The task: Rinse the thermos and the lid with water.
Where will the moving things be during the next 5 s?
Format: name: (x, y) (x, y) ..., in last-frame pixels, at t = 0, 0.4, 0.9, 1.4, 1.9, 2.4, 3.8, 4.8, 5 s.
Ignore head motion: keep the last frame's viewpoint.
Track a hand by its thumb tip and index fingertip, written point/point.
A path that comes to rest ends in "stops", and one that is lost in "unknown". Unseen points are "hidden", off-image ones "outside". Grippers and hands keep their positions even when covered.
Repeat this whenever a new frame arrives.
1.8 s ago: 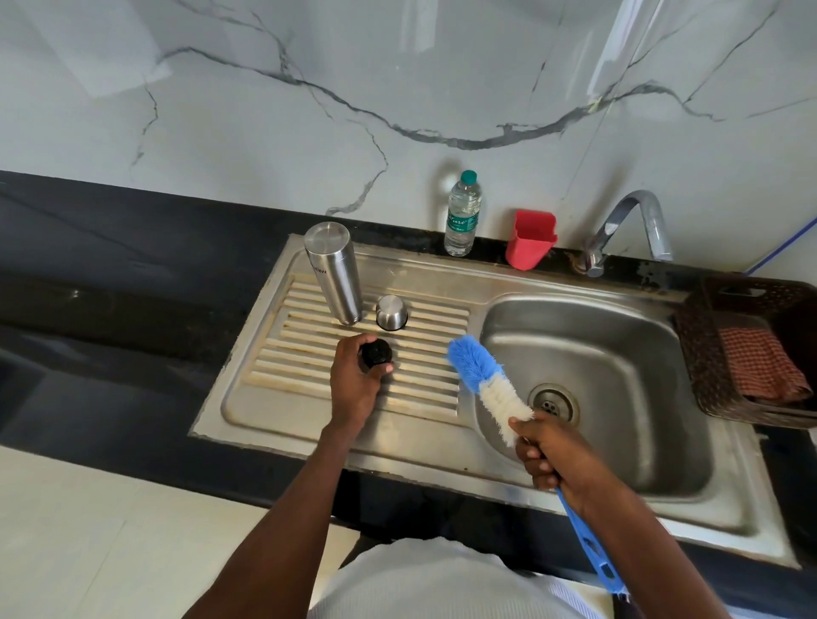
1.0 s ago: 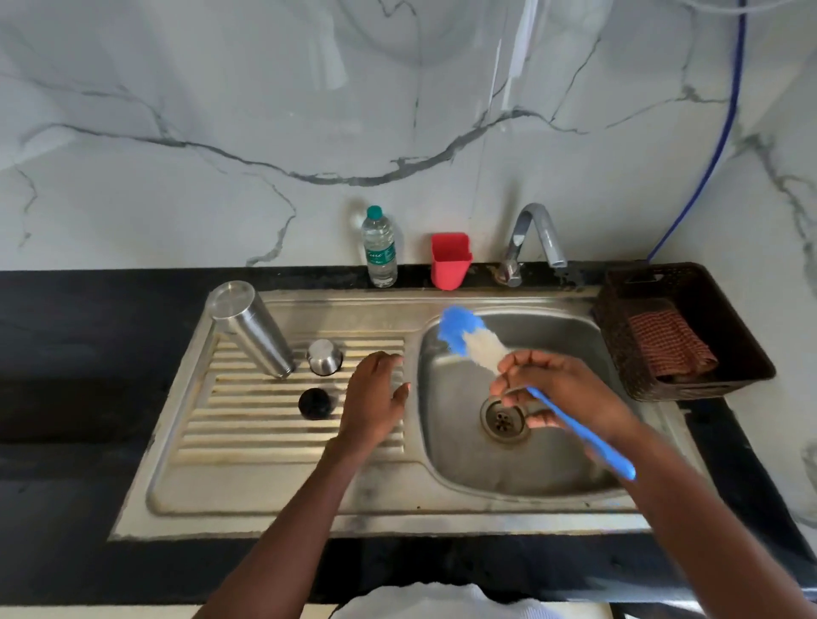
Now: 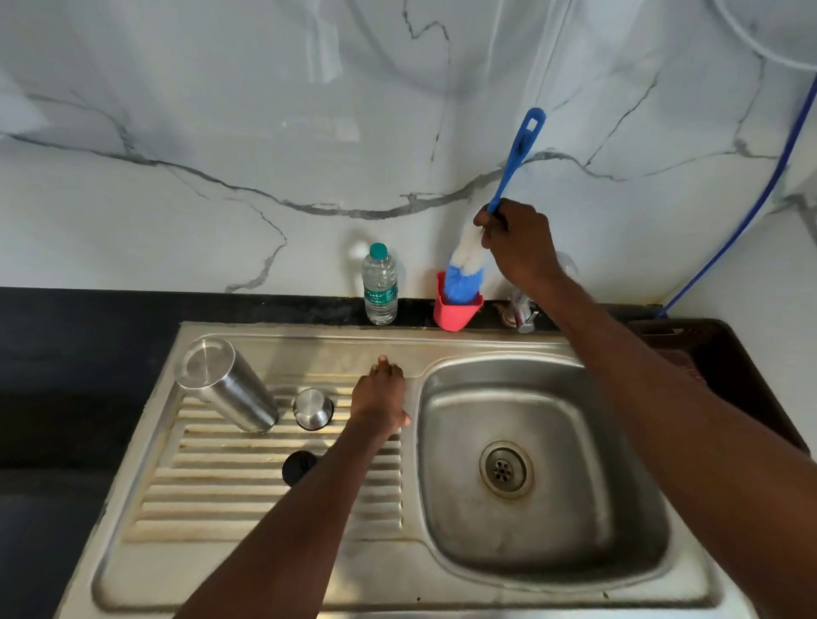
blue and white bottle brush: (489, 217) (484, 240) (498, 240) (492, 234) stops
steel thermos body: (230, 387) (230, 387) (230, 387) (230, 387) (230, 387) (230, 387) (230, 387) (249, 377) (298, 361)
left hand: (405, 417)/(390, 361) (406, 417)/(391, 361) (406, 420)/(392, 365) (405, 425)/(394, 374) (505, 449)/(513, 421) (692, 435)/(678, 388) (354, 445)/(362, 435) (233, 462)/(231, 464) (210, 432)/(222, 437)
right hand: (490, 218)/(477, 226) (487, 243)/(475, 245) (496, 241)/(521, 226) (484, 274)/(499, 256) (580, 435)/(576, 432) (755, 413)/(744, 410) (456, 440)/(449, 434) (193, 404)/(241, 363) (273, 373)/(311, 350)

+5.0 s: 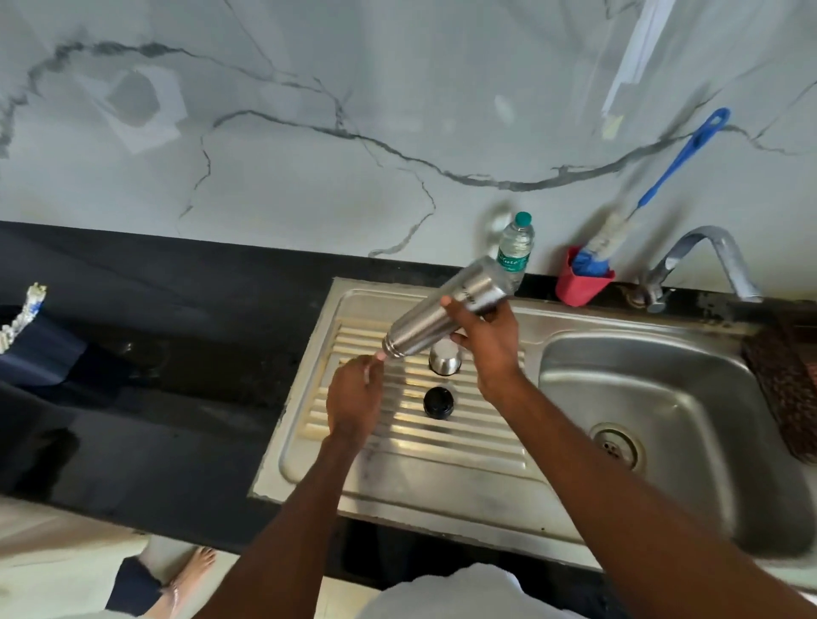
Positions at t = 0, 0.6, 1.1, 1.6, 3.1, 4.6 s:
steel thermos body: (447, 308) (579, 368) (652, 395) (658, 381) (640, 386) (633, 360)
left hand: (377, 355)/(378, 365) (587, 354)/(562, 336) (709, 374)/(690, 343) (672, 294)/(664, 302) (552, 379)/(554, 352) (553, 378)/(556, 366)
right hand: (447, 303)/(470, 292) (626, 379)/(617, 406) (651, 380)/(688, 368) (660, 359)/(691, 345) (643, 373)/(671, 351) (676, 362)/(638, 358)

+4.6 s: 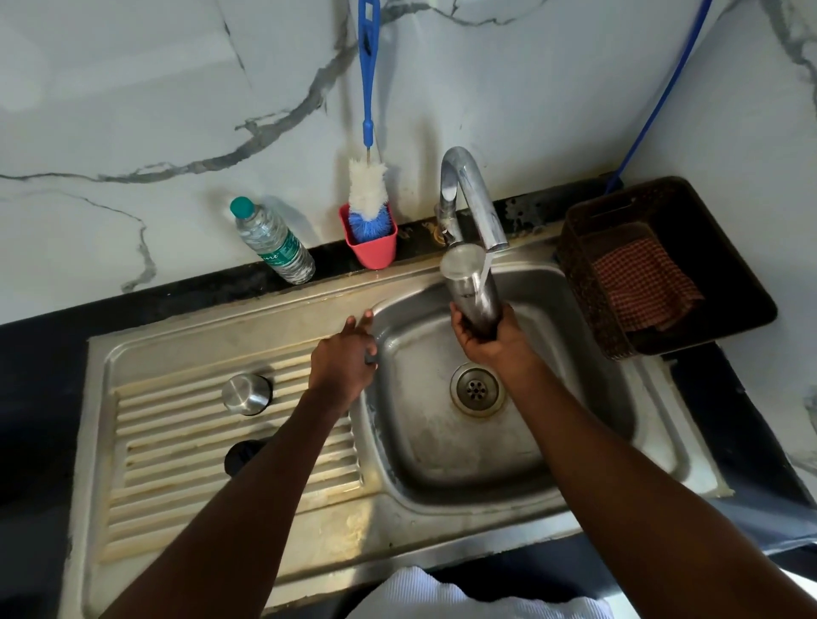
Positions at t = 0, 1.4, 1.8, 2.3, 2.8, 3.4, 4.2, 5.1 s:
steel thermos body: (472, 291) (510, 338) (479, 322) (477, 319) (475, 338) (473, 293) (470, 289) (482, 337)
left hand: (376, 365)/(377, 349) (374, 363)/(375, 340) (374, 361)/(372, 345) (372, 359)/(374, 337) (372, 360)/(373, 344) (371, 359)/(373, 351) (368, 361)/(370, 343) (387, 344)/(375, 328)
right hand: (495, 296)/(461, 303) (472, 331)/(494, 286) (463, 340)/(482, 286) (464, 339)/(476, 283) (457, 335)/(469, 286) (498, 285)/(465, 302) (483, 286)/(461, 298) (460, 330)/(485, 290)

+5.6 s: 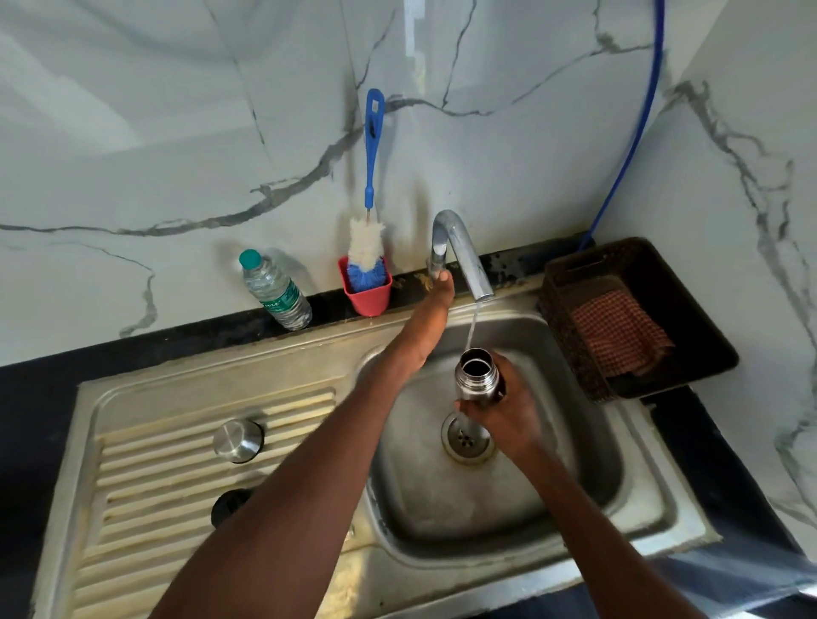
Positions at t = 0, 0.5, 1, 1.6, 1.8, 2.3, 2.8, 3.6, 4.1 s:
steel thermos body: (475, 396) (482, 423) (521, 352) (488, 376) (506, 346) (451, 414) (312, 461) (81, 455) (85, 456)
left hand: (448, 270)/(450, 273) (395, 371)/(399, 386) (352, 467)/(351, 422) (349, 458)/(353, 429) (350, 458)/(356, 430) (340, 454)/(360, 419) (311, 502)/(268, 437) (109, 528)/(102, 493) (130, 531)/(111, 503)
right hand: (455, 410)/(477, 359) (488, 396)/(506, 386) (508, 357)/(463, 374) (476, 387)/(442, 396) (490, 361)/(450, 377) (471, 408)/(440, 425) (364, 443)/(354, 501) (63, 511)/(97, 440) (66, 509)/(98, 437)

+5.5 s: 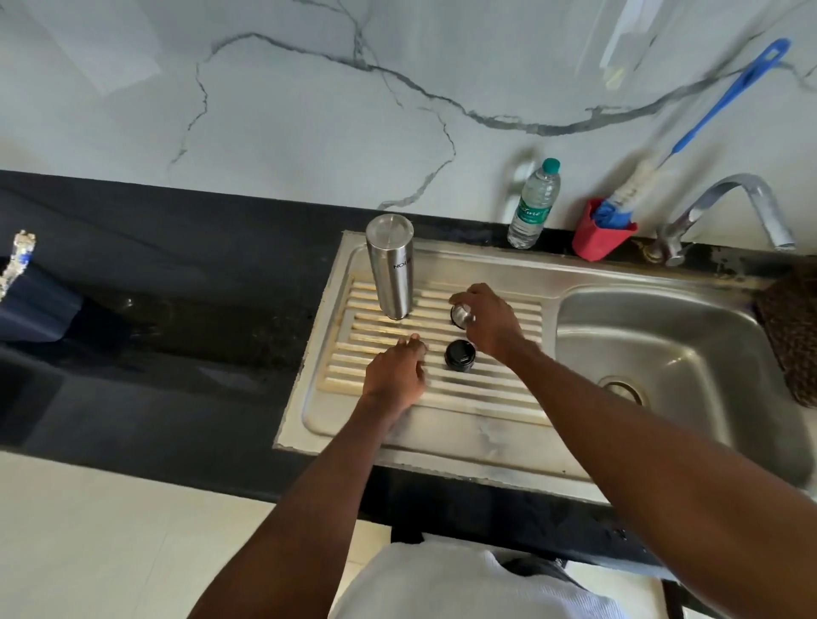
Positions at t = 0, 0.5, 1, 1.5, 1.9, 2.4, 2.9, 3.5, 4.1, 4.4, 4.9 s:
steel thermos lid cup: (463, 315) (617, 343) (727, 340) (705, 300) (692, 299) (692, 300) (696, 301) (697, 299) (683, 319) (671, 323) (676, 308)
left hand: (420, 369)/(426, 347) (528, 375)/(551, 364) (667, 310)/(669, 305) (701, 257)/(699, 244) (670, 252)/(684, 252) (671, 253)/(680, 254) (670, 252)/(680, 254) (675, 250)/(678, 245) (575, 329)/(577, 315) (576, 329)/(572, 322) (578, 330)/(572, 325)
right hand: (473, 329)/(453, 303) (623, 340)/(629, 335) (713, 344)/(739, 329) (687, 317)/(716, 283) (673, 316)/(705, 287) (675, 313)/(707, 288) (677, 314)/(708, 287) (678, 311)/(707, 286) (695, 301)/(670, 318) (678, 296)/(654, 308) (686, 292)/(680, 298)

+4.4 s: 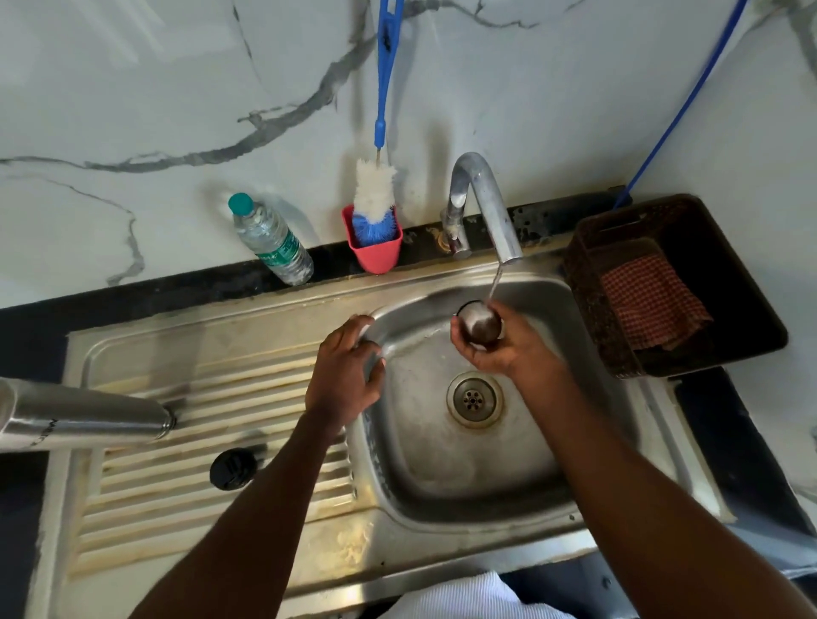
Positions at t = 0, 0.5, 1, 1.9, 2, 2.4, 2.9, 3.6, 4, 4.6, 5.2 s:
steel thermos lid cup: (479, 323) (475, 308) (477, 328) (475, 308) (470, 306) (471, 302) (465, 310) (469, 307) (470, 289) (504, 327) (514, 352)
left hand: (381, 365)/(378, 355) (381, 367)/(378, 359) (379, 368)/(377, 362) (377, 368)/(377, 362) (377, 367)/(377, 363) (377, 367)/(377, 363) (377, 369)/(377, 363) (377, 367)/(376, 362) (378, 366)/(378, 360) (432, 263)/(434, 265) (461, 252)/(457, 233)
right hand: (472, 296)/(459, 310) (475, 292)/(477, 295) (480, 314)/(449, 330) (470, 308)/(481, 291) (463, 301)/(467, 291) (475, 295)/(476, 280) (484, 294)/(459, 304) (457, 319)/(474, 284) (481, 285)/(473, 282) (484, 354)/(517, 296) (493, 373)/(534, 313)

